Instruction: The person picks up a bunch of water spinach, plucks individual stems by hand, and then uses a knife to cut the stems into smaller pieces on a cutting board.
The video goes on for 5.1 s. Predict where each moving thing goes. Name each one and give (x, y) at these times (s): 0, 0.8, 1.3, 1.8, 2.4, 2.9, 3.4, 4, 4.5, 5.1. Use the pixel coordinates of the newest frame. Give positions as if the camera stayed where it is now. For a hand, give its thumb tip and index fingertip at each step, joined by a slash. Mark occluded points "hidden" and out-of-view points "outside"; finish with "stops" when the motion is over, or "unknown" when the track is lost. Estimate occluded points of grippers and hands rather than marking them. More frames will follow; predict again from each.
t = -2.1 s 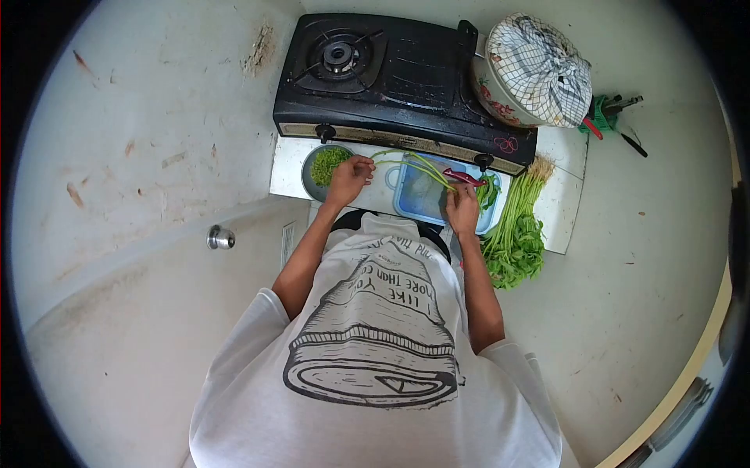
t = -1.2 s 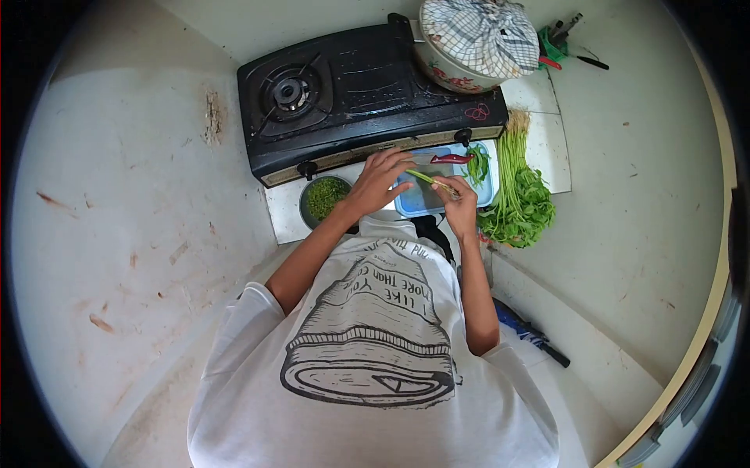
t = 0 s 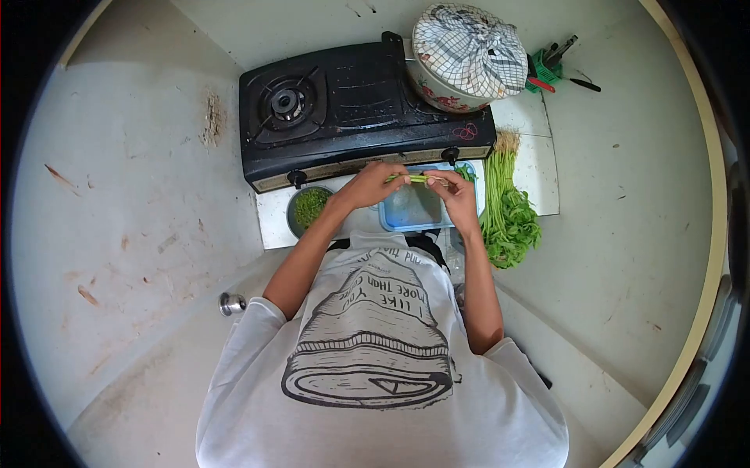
red-handled kitchen knife: hidden (420, 179) (427, 183) (440, 197) (409, 209) (403, 210) (402, 207) stops
long water spinach stems: (410, 178) (368, 212) (372, 211) (376, 206) (382, 196) stops
water spinach root ends: hidden (387, 169) (397, 167) (411, 185) stops
left hand: (407, 180)/(405, 179) (373, 193)/(384, 197) (380, 193)/(388, 197) (389, 195)/(391, 198) (387, 192)/(390, 186) stops
right hand: (430, 181)/(427, 173) (432, 189)/(429, 174) (441, 199)/(440, 190) (447, 212)/(451, 212) (411, 226)/(419, 225) (403, 229)/(412, 229) (402, 226)/(412, 228) (403, 226)/(414, 228) (402, 224)/(412, 227) (400, 219)/(410, 222)

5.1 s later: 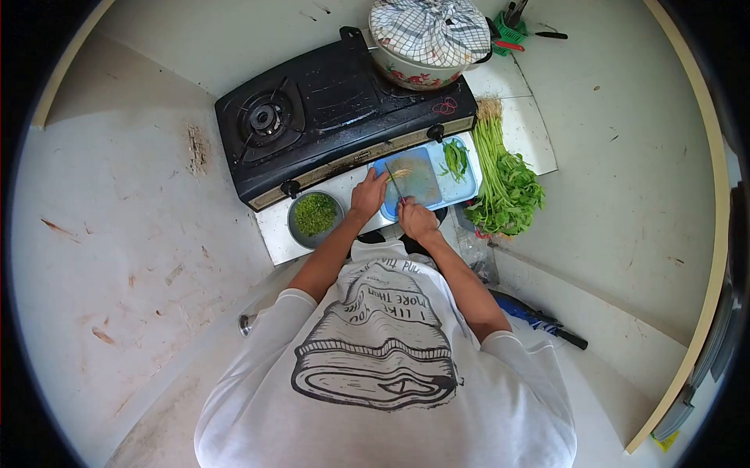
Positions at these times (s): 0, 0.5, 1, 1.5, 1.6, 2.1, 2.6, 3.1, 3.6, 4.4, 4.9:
red-handled kitchen knife: (397, 191) (405, 196) (402, 198) (413, 194) (416, 194) (429, 196) (438, 197) (435, 195) (416, 207) (449, 234) (479, 278)
long water spinach stems: (381, 184) (379, 182) (370, 176) (376, 177) (378, 180) (352, 188) stops
water spinach root ends: (402, 173) (402, 173) (402, 173) (402, 173) (402, 173) (402, 173) (411, 166) (414, 162) (400, 176) (433, 204) (473, 250)
left hand: (386, 184)/(387, 178) (385, 183)/(384, 175) (377, 174)/(375, 170) (381, 180)/(381, 175) (382, 183)/(384, 178) (387, 181)/(389, 167) (405, 180)/(410, 168) (412, 169)/(410, 161) (404, 185)/(398, 180) (438, 211)/(434, 207) (472, 253)/(470, 250)
right hand: (400, 206)/(411, 207) (408, 214)/(420, 214) (406, 215)/(416, 213) (413, 210)/(420, 208) (417, 211)/(423, 210) (430, 213)/(436, 215) (440, 212)/(445, 217) (438, 210)/(443, 216) (419, 224)/(425, 230) (451, 250)/(455, 257) (478, 290)/(481, 291)

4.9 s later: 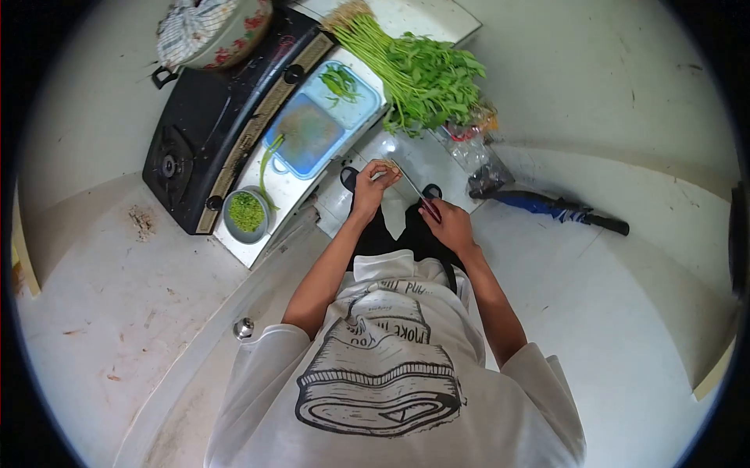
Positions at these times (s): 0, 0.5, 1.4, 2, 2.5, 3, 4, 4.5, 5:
red-handled kitchen knife: (420, 194) (462, 187) (505, 144) (506, 154) (457, 188) (376, 178) (301, 136) (283, 93) (244, 83)
long water spinach stems: (264, 167) (264, 167) (264, 167) (264, 167) (264, 167) (264, 167) (268, 164) (270, 141) (267, 138)
water spinach root ends: (389, 167) (445, 154) (504, 109) hidden hidden hidden hidden hidden hidden
left hand: (395, 170)/(394, 167) (445, 162)/(440, 158) (491, 116)/(495, 113) (486, 131)/(488, 127) (434, 173)/(437, 171) (346, 171)/(350, 167) (276, 149)/(270, 137) (261, 126)/(257, 121) (256, 118)/(261, 113)
right hand: (423, 210)/(432, 208) (465, 203)/(470, 203) (508, 158)/(512, 156) (505, 169)/(509, 168) (458, 202)/(464, 202) (384, 192)/(399, 194) (310, 146)/(321, 139) (294, 107)/(304, 105) (258, 106)/(260, 102)

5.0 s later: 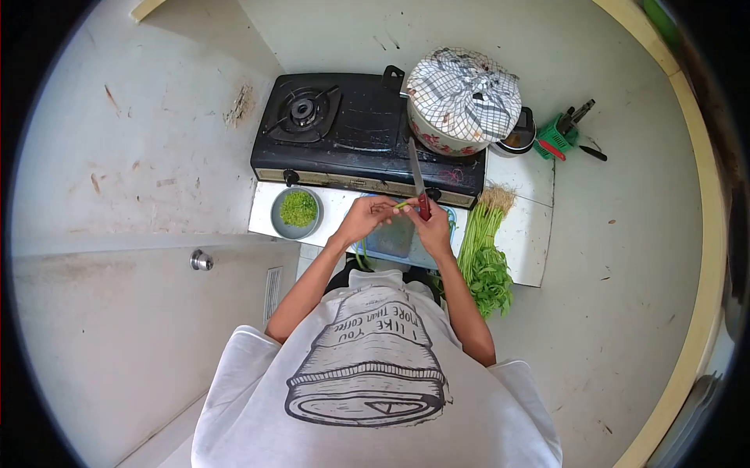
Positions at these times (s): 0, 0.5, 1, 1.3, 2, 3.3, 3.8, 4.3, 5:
red-handled kitchen knife: (418, 184) (415, 185) (415, 183) (409, 182) (426, 186) (418, 227) (381, 236) (375, 236) (375, 232)
left hand: (395, 212)/(399, 210) (394, 210)/(398, 210) (391, 202)/(395, 204) (390, 197)/(396, 200) (372, 210)/(376, 217) (368, 228)/(368, 223) stops
right hand: (405, 209)/(408, 205) (403, 208)/(406, 199) (401, 203)/(403, 195) (397, 202)/(399, 194) (413, 210)/(416, 211) (413, 232)/(417, 232) (378, 252)/(386, 255) (369, 252)/(378, 258) (367, 251)/(377, 259)

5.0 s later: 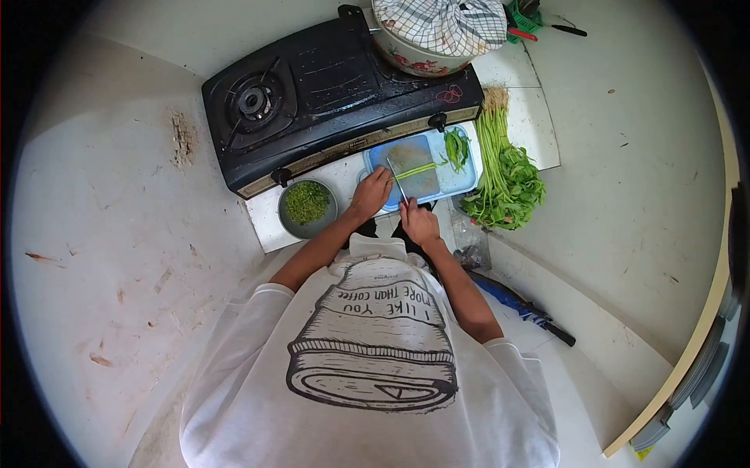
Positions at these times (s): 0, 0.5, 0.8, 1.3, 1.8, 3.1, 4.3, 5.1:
red-handled kitchen knife: (398, 184) (397, 182) (399, 184) (401, 188) (401, 186) (454, 177) (446, 180) (454, 188)
long water spinach stems: (397, 177) (394, 176) (391, 177) (388, 178) (385, 182) (446, 159) (431, 156) (443, 154)
left hand: (392, 182)/(389, 178) (392, 181)/(389, 178) (392, 181)/(389, 178) (390, 182)/(389, 179) (389, 181)/(387, 180) (418, 157)/(423, 151) (390, 166)/(394, 159) (409, 159)/(415, 150)
right hand: (402, 206)/(413, 208) (400, 202)/(410, 205) (402, 205)/(413, 207) (405, 210)/(416, 212) (406, 208)/(418, 208) (463, 198)/(467, 200) (449, 197)/(453, 199) (453, 202)/(456, 206)

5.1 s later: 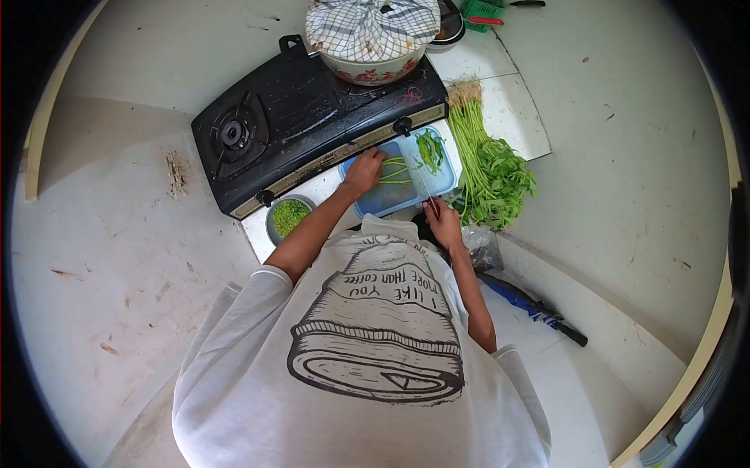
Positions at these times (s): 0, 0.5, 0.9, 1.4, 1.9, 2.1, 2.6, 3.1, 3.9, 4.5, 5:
red-handled kitchen knife: (427, 191) (423, 198) (421, 200) (428, 211) (450, 213) (460, 215) (458, 208) (436, 189) (410, 180) (401, 176) (396, 163)
long water spinach stems: (390, 159) (392, 164) (395, 169) (395, 169) (395, 169) (395, 169) (395, 171) (395, 168) (346, 190) (378, 237) (359, 239)
short water spinach stem pieces: (395, 178) (395, 178) (397, 178) (398, 178) (437, 169) (445, 179) (430, 187) stops
left hand: (379, 167)/(384, 158) (378, 175)/(381, 159) (386, 180)/(390, 164) (390, 189)/(394, 176) (434, 180)/(436, 168) (439, 186)/(443, 177) (421, 174)/(423, 161) (384, 174)/(385, 164) (349, 194)/(344, 188) (372, 233)/(366, 229) (360, 233)/(353, 229)
right hand: (425, 205)/(431, 208) (424, 213)/(429, 215) (423, 217)/(427, 213) (428, 223)/(433, 223) (446, 225)/(449, 227) (455, 226)/(456, 230) (455, 218)/(456, 221) (436, 203)/(440, 205) (422, 193)/(430, 193) (416, 179)/(420, 172) (412, 170)/(418, 164)

